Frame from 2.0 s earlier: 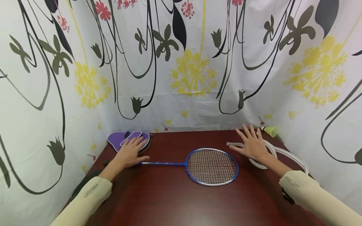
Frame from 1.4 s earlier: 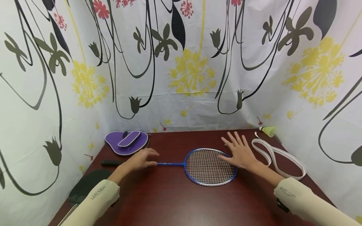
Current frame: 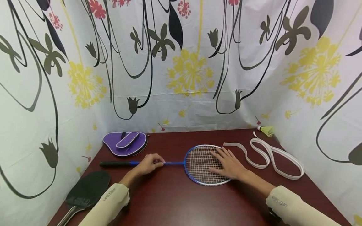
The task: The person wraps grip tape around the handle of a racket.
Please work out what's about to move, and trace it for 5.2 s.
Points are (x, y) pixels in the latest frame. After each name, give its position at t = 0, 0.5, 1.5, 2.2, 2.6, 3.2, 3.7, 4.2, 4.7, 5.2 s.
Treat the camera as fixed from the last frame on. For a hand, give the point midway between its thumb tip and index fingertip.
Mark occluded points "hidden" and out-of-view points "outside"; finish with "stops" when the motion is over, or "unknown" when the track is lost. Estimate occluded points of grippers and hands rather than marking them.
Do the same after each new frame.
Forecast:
blue badminton racket: (172, 163) (174, 153) (183, 119) (189, 109) (189, 105) (188, 97) (183, 95) (180, 95) stops
left hand: (167, 164) (168, 155) (178, 128) (187, 122) (188, 120) (185, 131) (189, 139) (187, 139) stops
right hand: (214, 160) (217, 146) (195, 126) (188, 117) (189, 112) (189, 103) (186, 101) (188, 118) (190, 139) (185, 155)

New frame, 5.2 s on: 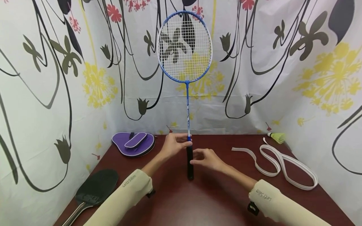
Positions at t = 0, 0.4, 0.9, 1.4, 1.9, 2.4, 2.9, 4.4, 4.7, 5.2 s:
white grip tape: (282, 161) (282, 161) (282, 161) (282, 161) (282, 161) (282, 161) (281, 160) (279, 162) (275, 159) (274, 158)
right hand: (193, 158) (192, 159) (193, 157) (195, 157) (219, 143) (240, 145) (239, 151) (204, 147) (199, 147) (199, 147)

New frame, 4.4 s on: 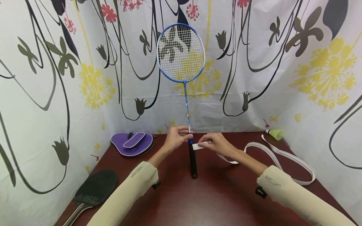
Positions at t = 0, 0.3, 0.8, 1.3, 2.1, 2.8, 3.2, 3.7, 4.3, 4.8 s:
left hand: (196, 133) (196, 133) (196, 133) (197, 133) (196, 133) (195, 133) (192, 140) (191, 145) (192, 149) (190, 149)
right hand: (202, 145) (197, 145) (197, 145) (196, 144) (195, 144) (195, 143) (194, 144) (194, 144) (192, 145) (191, 147)

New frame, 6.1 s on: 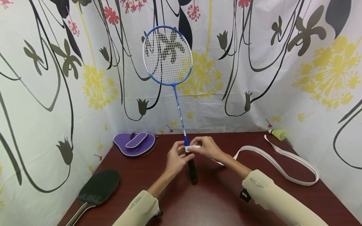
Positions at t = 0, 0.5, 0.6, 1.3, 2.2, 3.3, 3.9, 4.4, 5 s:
blue badminton racket: (178, 101) (181, 100) (182, 99) (180, 101) (166, 107) (169, 106) (169, 106) (170, 104) (165, 107)
white grip tape: (267, 155) (267, 156) (266, 156) (266, 156) (265, 157) (259, 161) (258, 161) stops
left hand: (193, 148) (191, 150) (191, 150) (191, 148) (192, 149) (190, 147) (186, 144) (187, 142) (188, 141)

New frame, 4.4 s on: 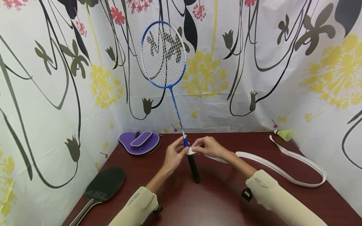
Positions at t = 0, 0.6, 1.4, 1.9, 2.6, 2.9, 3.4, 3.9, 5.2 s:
blue badminton racket: (175, 103) (170, 106) (173, 104) (171, 107) (172, 106) (171, 107) (173, 106) (170, 109) (164, 111)
right hand: (195, 150) (195, 149) (194, 150) (192, 151) (192, 151) (192, 151) (191, 152) (189, 153) (188, 155)

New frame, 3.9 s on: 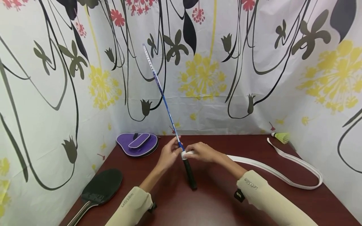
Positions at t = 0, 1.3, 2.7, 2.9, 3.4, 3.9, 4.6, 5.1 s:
blue badminton racket: (169, 110) (163, 112) stops
white grip tape: (258, 164) (259, 168) (263, 172) stops

